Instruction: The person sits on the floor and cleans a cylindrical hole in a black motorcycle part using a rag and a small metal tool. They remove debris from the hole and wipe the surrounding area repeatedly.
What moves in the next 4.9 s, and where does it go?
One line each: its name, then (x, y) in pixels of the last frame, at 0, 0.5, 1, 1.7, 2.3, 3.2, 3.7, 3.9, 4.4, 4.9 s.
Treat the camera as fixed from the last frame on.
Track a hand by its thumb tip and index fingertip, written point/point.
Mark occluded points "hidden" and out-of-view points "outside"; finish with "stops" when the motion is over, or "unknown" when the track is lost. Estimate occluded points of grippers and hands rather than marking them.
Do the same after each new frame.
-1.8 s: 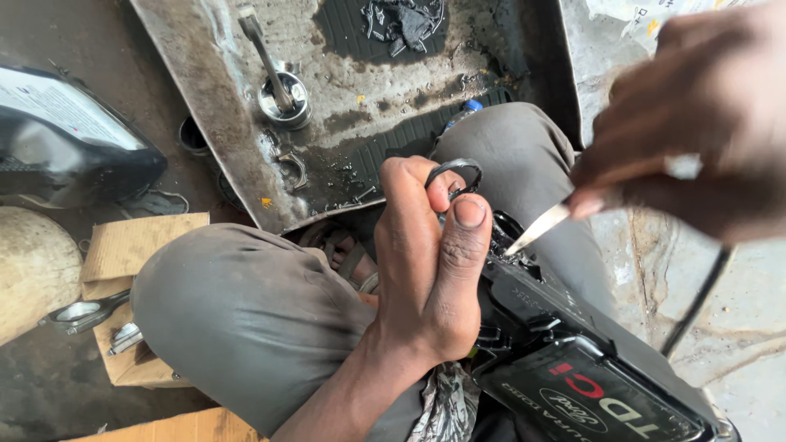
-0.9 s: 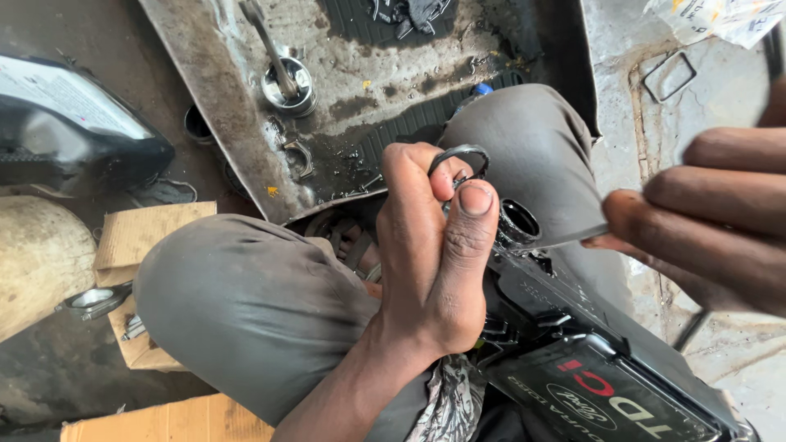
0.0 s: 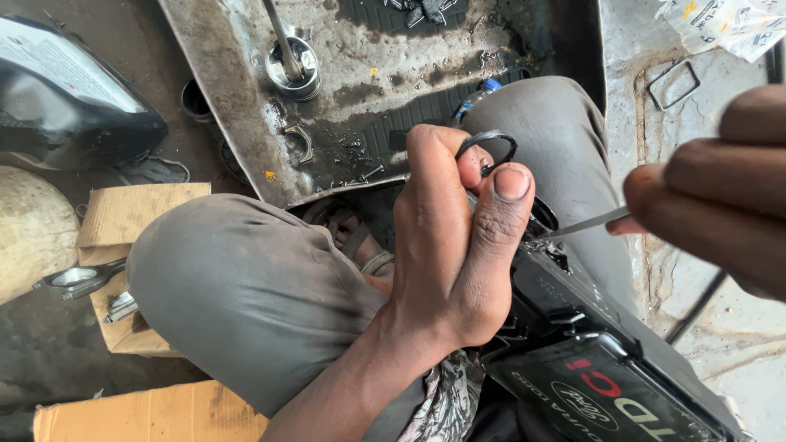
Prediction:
thin metal scraper blade: (604, 219) (558, 219) (576, 212) (564, 211) (576, 224) (588, 229) (546, 226) (569, 240) (545, 247) (571, 231)
left hand: (512, 171)/(477, 182) (490, 171)/(468, 186) (487, 182)/(465, 179) (485, 175)/(469, 181) (493, 176)/(469, 185) (498, 170)/(469, 184) (485, 165)/(467, 182) stops
right hand: (632, 248)/(645, 202) (595, 213)/(607, 201) (618, 230)/(627, 183) (595, 217)/(605, 208) (621, 222)/(629, 192) (626, 260)/(647, 206) (562, 225)/(625, 197) (587, 240)/(618, 215) (612, 261)/(643, 227) (600, 251)/(629, 224)

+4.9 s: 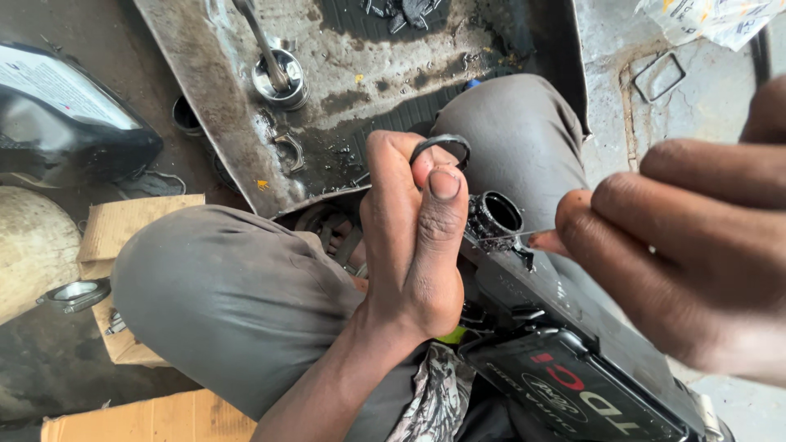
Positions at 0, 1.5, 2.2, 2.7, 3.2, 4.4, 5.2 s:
thin metal scraper blade: (538, 232) (575, 227) (583, 225) (558, 227) (541, 212) (572, 218) (576, 212)
black Ford TDCi engine cover: (570, 341) (560, 339) (557, 340) (544, 335) (560, 348) (537, 332) (522, 335)
right hand: (565, 250)/(591, 223) (615, 273)/(608, 215) (647, 245)/(626, 201) (588, 259)/(593, 212) (589, 212)/(609, 193) (594, 243)/(597, 208) (589, 233)/(605, 180)

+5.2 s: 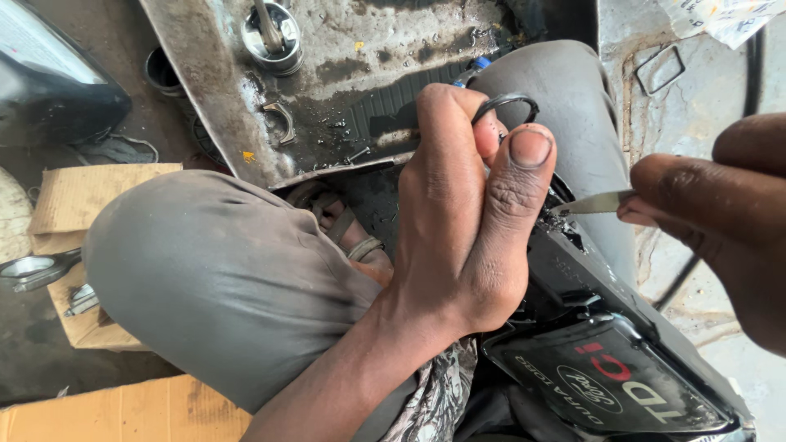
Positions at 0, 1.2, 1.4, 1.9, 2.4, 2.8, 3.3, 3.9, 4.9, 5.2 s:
thin metal scraper blade: (607, 201) (587, 214) (568, 189) (626, 204) (577, 226) (607, 215) (618, 216) (585, 219) (589, 220) (582, 219)
black rubber seal ring: (506, 114) (490, 118) (499, 114) (504, 116) (506, 111) (501, 114) stops
black Ford TDCi engine cover: (612, 324) (598, 324) (612, 330) (644, 338) (642, 324) (617, 326) (613, 327) (624, 329) (623, 333) (618, 333)
left hand: (538, 137)/(495, 157) (517, 121)/(481, 153) (500, 118)/(480, 151) (499, 137)/(494, 162) (516, 119)/(495, 152) (515, 130)/(483, 164) (517, 121)/(483, 162) (516, 125)/(485, 160) (512, 116)/(484, 154) (512, 119)/(483, 155)
right hand: (619, 224)/(641, 169) (600, 220)/(616, 182) (589, 207)/(594, 172) (639, 234)/(637, 170) (632, 265)/(631, 235) (655, 224)/(649, 241) (670, 209)/(665, 228) (624, 256)/(621, 226) (663, 250)/(632, 199) (616, 245)/(604, 206)

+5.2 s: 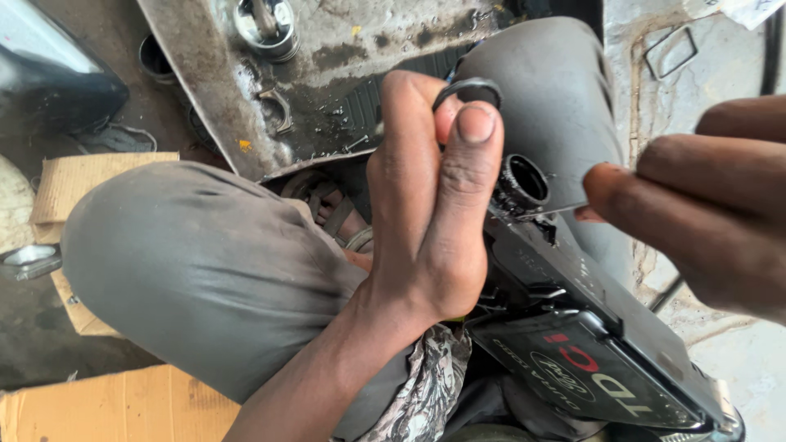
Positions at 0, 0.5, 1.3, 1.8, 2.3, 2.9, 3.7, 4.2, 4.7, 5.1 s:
thin metal scraper blade: (570, 207) (592, 206) (589, 209) (545, 198) (582, 219) (586, 211) (588, 190) (589, 175) (600, 212) (585, 241)
black rubber seal ring: (468, 99) (477, 99) (460, 100) (472, 98) (477, 102) (479, 98) (494, 100) (491, 112) stops
black Ford TDCi engine cover: (587, 319) (592, 317) (566, 307) (593, 320) (607, 326) (597, 320) (620, 339) (618, 356) (640, 347) (643, 340)
left hand: (475, 105)/(458, 144) (484, 111)/(460, 148) (473, 105)/(449, 148) (478, 116)/(454, 148) (480, 119)/(460, 146) (484, 119)/(463, 147) (508, 132)/(473, 148) (492, 122)/(475, 150) (490, 131)/(479, 152) (494, 126)/(483, 144)
right hand: (603, 234)/(592, 194) (609, 223)/(615, 187) (639, 231)/(652, 231) (600, 193)/(589, 182) (598, 228)/(587, 194) (613, 206)/(669, 214) (575, 186)/(594, 158) (581, 174)/(576, 170) (642, 226)/(643, 198) (629, 242)/(624, 209)

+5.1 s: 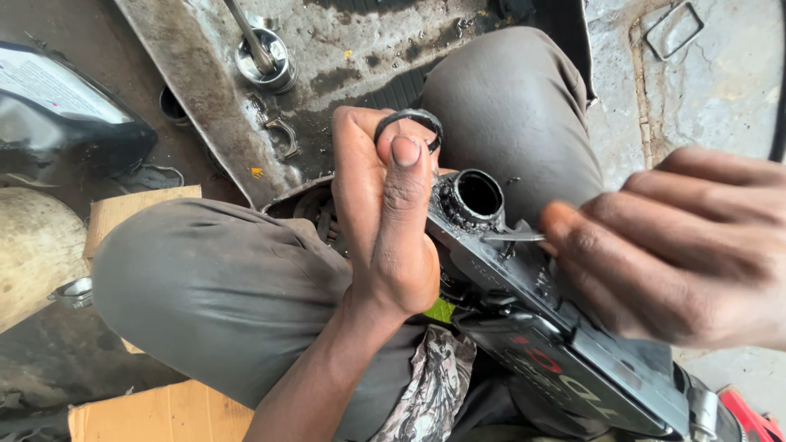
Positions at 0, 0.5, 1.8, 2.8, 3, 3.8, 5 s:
thin metal scraper blade: (523, 236) (531, 218) (528, 221) (527, 207) (517, 208) (557, 201) (532, 215)
black rubber seal ring: (409, 131) (408, 128) (398, 122) (396, 121) (397, 123) (407, 133) (387, 130)
black Ford TDCi engine cover: (555, 322) (548, 313) (523, 309) (514, 307) (518, 309) (547, 321) (504, 318)
left hand: (403, 147)/(416, 158) (405, 147)/(418, 158) (394, 134)/(403, 159) (400, 127)/(401, 157) (400, 132)/(401, 157) (427, 154)/(406, 172) (400, 141)/(390, 166)
right hand: (564, 234)/(552, 205) (573, 229)/(559, 199) (560, 226)/(544, 202) (557, 215)/(547, 196) (527, 207)/(523, 190) (573, 204)/(577, 182) (559, 225)/(547, 189)

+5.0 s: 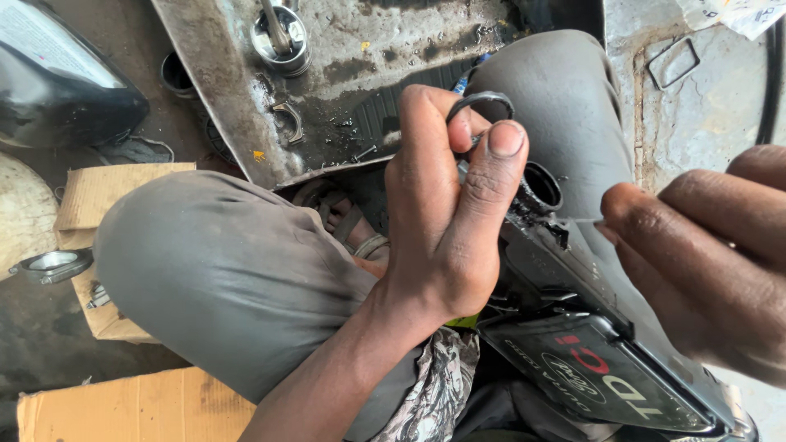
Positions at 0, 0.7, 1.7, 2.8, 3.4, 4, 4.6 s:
thin metal scraper blade: (587, 221) (576, 239) (591, 223) (585, 217) (577, 219) (576, 217) hidden
black rubber seal ring: (480, 113) (477, 112) (484, 118) (489, 127) (497, 131) (504, 127) (500, 115)
black Ford TDCi engine cover: (597, 324) (592, 320) (627, 319) (642, 316) (648, 320) (649, 320) (642, 323)
left hand: (505, 125)/(467, 153) (503, 121)/(467, 152) (495, 129)/(479, 150) (506, 140)/(468, 154) (517, 148)/(479, 154) (522, 142)/(498, 154) (512, 131)/(490, 148)
right hand: (612, 233)/(611, 195) (619, 254)/(613, 218) (651, 226)/(641, 213) (644, 222)/(640, 205) (652, 224)/(611, 182) (611, 235)/(651, 230) (594, 239)/(614, 242)

